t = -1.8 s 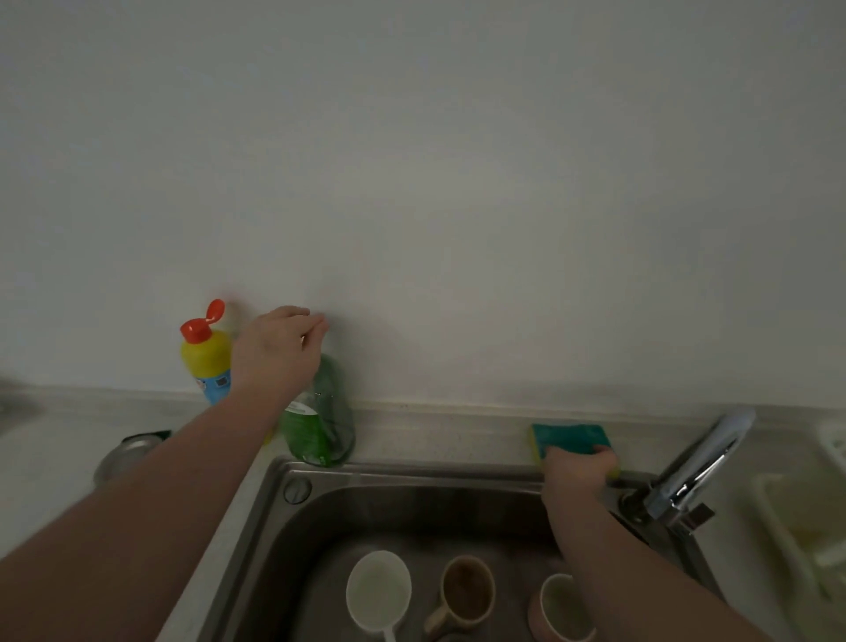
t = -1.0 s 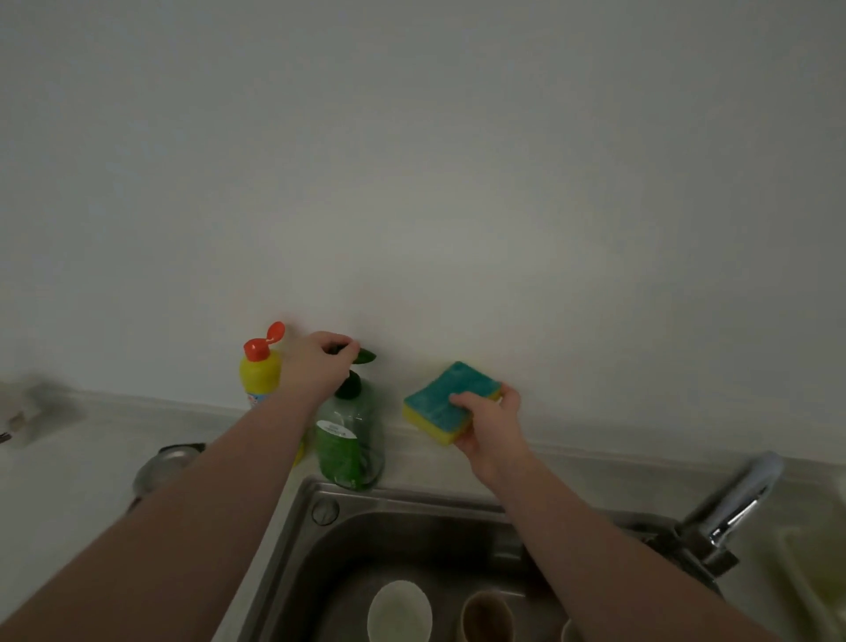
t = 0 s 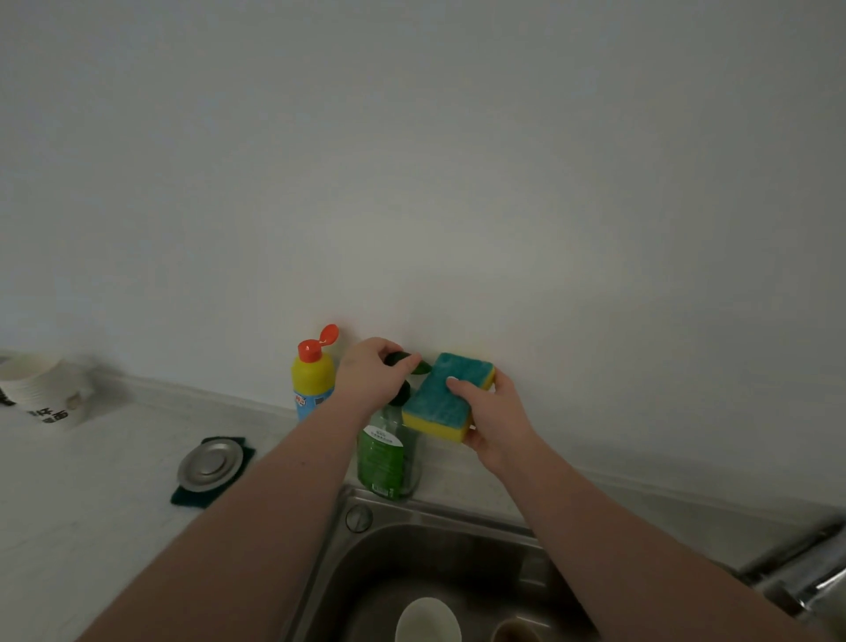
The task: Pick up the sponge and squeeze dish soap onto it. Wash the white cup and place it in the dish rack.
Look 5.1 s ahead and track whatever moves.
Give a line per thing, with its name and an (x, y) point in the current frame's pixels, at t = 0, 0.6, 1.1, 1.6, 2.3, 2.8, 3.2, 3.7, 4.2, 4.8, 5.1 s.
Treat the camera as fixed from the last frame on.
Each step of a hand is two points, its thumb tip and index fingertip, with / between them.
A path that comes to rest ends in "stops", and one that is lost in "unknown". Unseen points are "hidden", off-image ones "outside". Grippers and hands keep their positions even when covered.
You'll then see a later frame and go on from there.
yellow and green sponge: (448, 394) (468, 424) (510, 547) (535, 635) outside outside (521, 623) (518, 599) (526, 574) (535, 579) (542, 592)
white mug with pink flowers: (428, 623) (428, 623) (428, 623) (428, 623) (426, 641) (420, 629) (453, 613) (494, 586) (532, 557) (532, 536) (562, 529)
left hand: (417, 352)/(403, 350) (369, 351)/(352, 351) (377, 529)/(368, 532) outside outside outside (430, 628)/outside (474, 607)/outside (511, 590)/(514, 634) (514, 573)/(492, 593) (555, 583)/(516, 588)
right hand: (444, 379)/(459, 364) (465, 413)/(471, 406) (505, 529)/(508, 511) (529, 621)/(534, 594) (540, 606)/(514, 618) (550, 615)/(519, 628) (513, 589)/(513, 584) (529, 575)/(522, 579) (534, 558)/(512, 559) (540, 600)/(515, 571) (553, 555)/(528, 528)

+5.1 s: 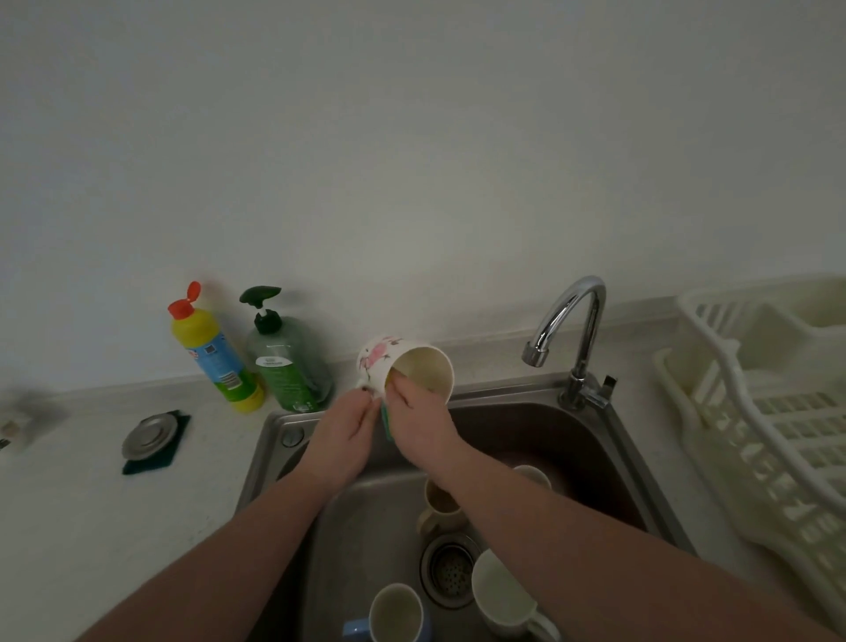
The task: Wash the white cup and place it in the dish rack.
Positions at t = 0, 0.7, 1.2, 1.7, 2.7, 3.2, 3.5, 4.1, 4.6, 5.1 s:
yellow and green sponge: (387, 414) (397, 407) (398, 385) (406, 390) (410, 396) (416, 395) (419, 403) (424, 410) (416, 379) (410, 393)
white mug with pink flowers: (407, 372) (413, 362) (404, 365) (413, 367) (421, 364) (421, 379) (421, 388) (425, 387) (421, 330) (406, 373)
left hand: (380, 399)/(372, 420) (383, 390)/(372, 410) (378, 388)/(366, 400) (386, 382)/(364, 402) (391, 369)/(371, 393) (395, 379)/(376, 404) (392, 380)/(372, 406) (373, 386)/(365, 388) (418, 398)/(367, 320) (407, 417)/(390, 317)
right hand: (384, 385)/(374, 377) (396, 378)/(378, 364) (405, 407)/(389, 384) (418, 411)/(395, 381) (406, 393)/(395, 390) (424, 418)/(414, 400) (431, 418)/(417, 404) (463, 431)/(430, 407) (419, 391)/(403, 359) (442, 421)/(399, 382)

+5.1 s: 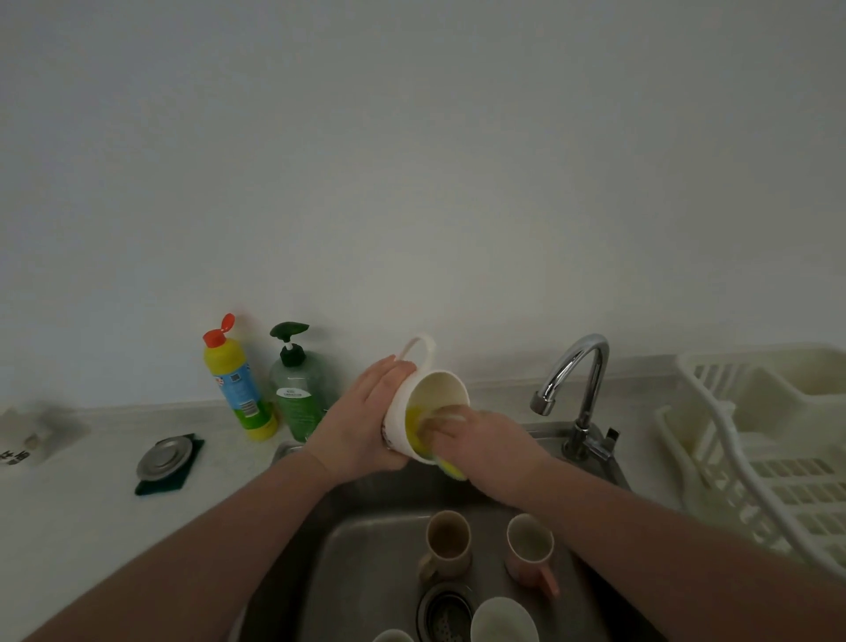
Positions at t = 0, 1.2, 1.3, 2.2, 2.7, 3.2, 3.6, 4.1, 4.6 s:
yellow and green sponge: (426, 433) (429, 451) (430, 461) (433, 464) (434, 451) (431, 440) (430, 456) (435, 465) (444, 453)
white mug with pink flowers: (424, 413) (424, 427) (424, 425) (425, 435) (429, 418) (427, 418) (424, 410) (429, 420) (436, 437)
left hand: (421, 456)/(413, 361) (419, 474)/(423, 379) (417, 474)/(422, 377) (413, 485)/(430, 386) (443, 466)/(416, 370) (429, 469)/(423, 366) (420, 464)/(421, 362) (421, 474)/(433, 374) (429, 493)/(447, 387)
right hand: (454, 461)/(415, 421) (455, 471)/(412, 435) (442, 479)/(411, 437) (457, 484)/(408, 441) (454, 477)/(417, 430) (463, 461)/(418, 425) (439, 467)/(409, 426) (440, 475)/(417, 441) (506, 517)/(454, 477)

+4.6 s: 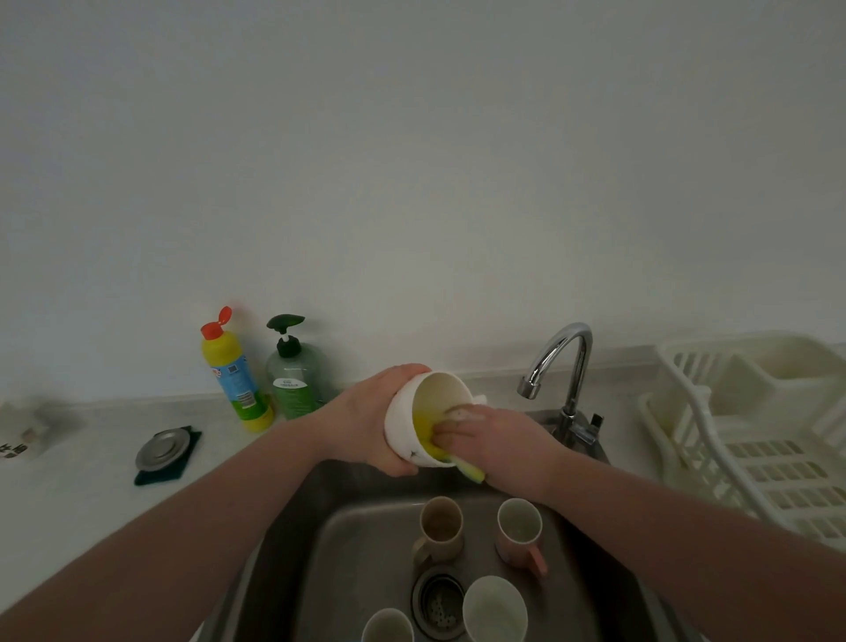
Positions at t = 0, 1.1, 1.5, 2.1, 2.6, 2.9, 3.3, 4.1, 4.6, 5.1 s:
yellow and green sponge: (435, 436) (429, 415) (436, 415) (441, 425) (428, 423) (430, 428) (440, 426) (461, 362) (450, 394) (452, 464)
white mug with pink flowers: (427, 418) (423, 384) (428, 396) (432, 385) (429, 406) (427, 411) (432, 414) (409, 398) (413, 436) (415, 473)
left hand: (421, 471)/(438, 372) (427, 435)/(418, 338) (428, 447)/(432, 350) (441, 437)/(417, 339) (430, 463)/(431, 362) (428, 463)/(433, 363) (433, 467)/(444, 366) (424, 430)/(406, 353) (423, 432)/(416, 416) (418, 453)/(425, 448)
right hand: (494, 493)/(445, 457) (441, 435)/(420, 410) (464, 434)/(420, 403) (449, 441)/(417, 405) (417, 462)/(420, 443) (422, 448)/(432, 455) (465, 446)/(433, 432) (487, 388)/(461, 351) (454, 380)/(444, 373) (442, 435)/(455, 403)

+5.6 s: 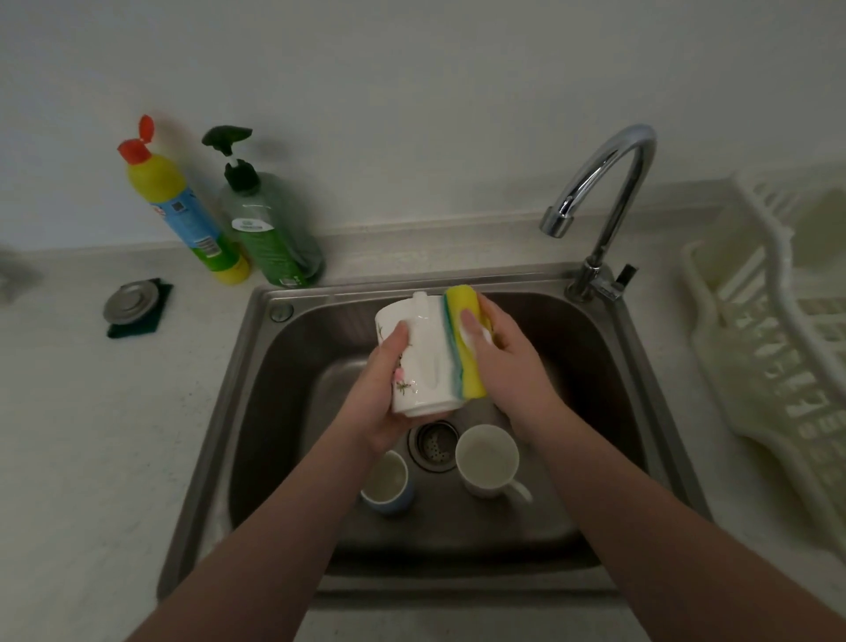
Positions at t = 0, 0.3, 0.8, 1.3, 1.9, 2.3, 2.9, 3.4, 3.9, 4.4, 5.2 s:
yellow and green sponge: (465, 342) (466, 353) (500, 356) (495, 338) (491, 331) (515, 338) (512, 329) (519, 331) (527, 337) (527, 329) (522, 320)
white mug with pink flowers: (420, 355) (426, 363) (449, 358) (449, 348) (447, 344) (459, 342) (453, 329) (459, 327) (468, 323) (462, 323) (459, 331)
left hand: (407, 329)/(437, 334) (417, 338)/(448, 344) (428, 332)/(462, 341) (457, 337)/(444, 324) (450, 330)/(451, 325) (435, 329)/(460, 329) (413, 301)/(459, 308) (417, 299)/(459, 306) (421, 290)/(470, 300) (408, 295)/(476, 304) (421, 280)/(472, 294)
right hand: (461, 308)/(469, 286) (457, 325)/(477, 286) (500, 321)/(503, 308) (483, 318)/(500, 285) (472, 318)/(497, 271) (502, 315)/(496, 302) (501, 303)/(499, 287) (506, 304)/(496, 292) (519, 294)/(497, 298) (517, 292)/(501, 279) (507, 289)/(502, 270)

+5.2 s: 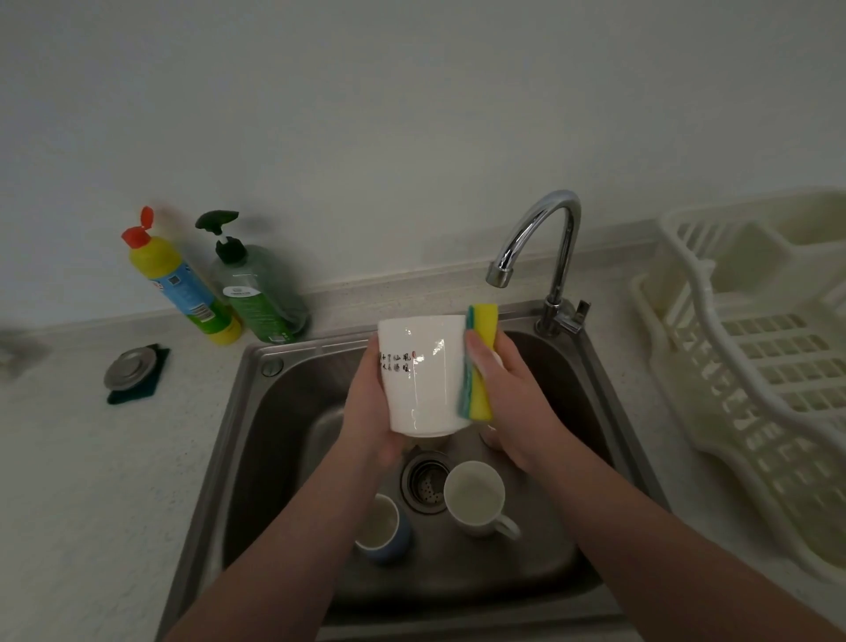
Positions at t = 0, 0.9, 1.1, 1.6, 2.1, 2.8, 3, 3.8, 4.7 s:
yellow and green sponge: (478, 361) (481, 355) (485, 355) (472, 352) (472, 352) (456, 343) (452, 352) (449, 326) (473, 335)
white mug with pink flowers: (424, 375) (424, 368) (430, 368) (428, 361) (419, 351) (409, 358) (410, 368) (410, 356) (407, 362)
left hand: (388, 332)/(433, 342) (391, 331)/(432, 344) (390, 329)/(436, 344) (459, 329)/(429, 337) (405, 325)/(429, 327) (400, 339)/(411, 334) (405, 348)/(419, 342) (420, 339)/(425, 324) (400, 333)/(413, 336)
right hand: (461, 335)/(458, 318) (463, 330)/(460, 306) (471, 329)/(470, 305) (463, 323)/(483, 294) (464, 327)/(455, 311) (436, 329)/(440, 293) (434, 339)/(437, 307) (433, 329)/(443, 274) (464, 322)/(481, 274)

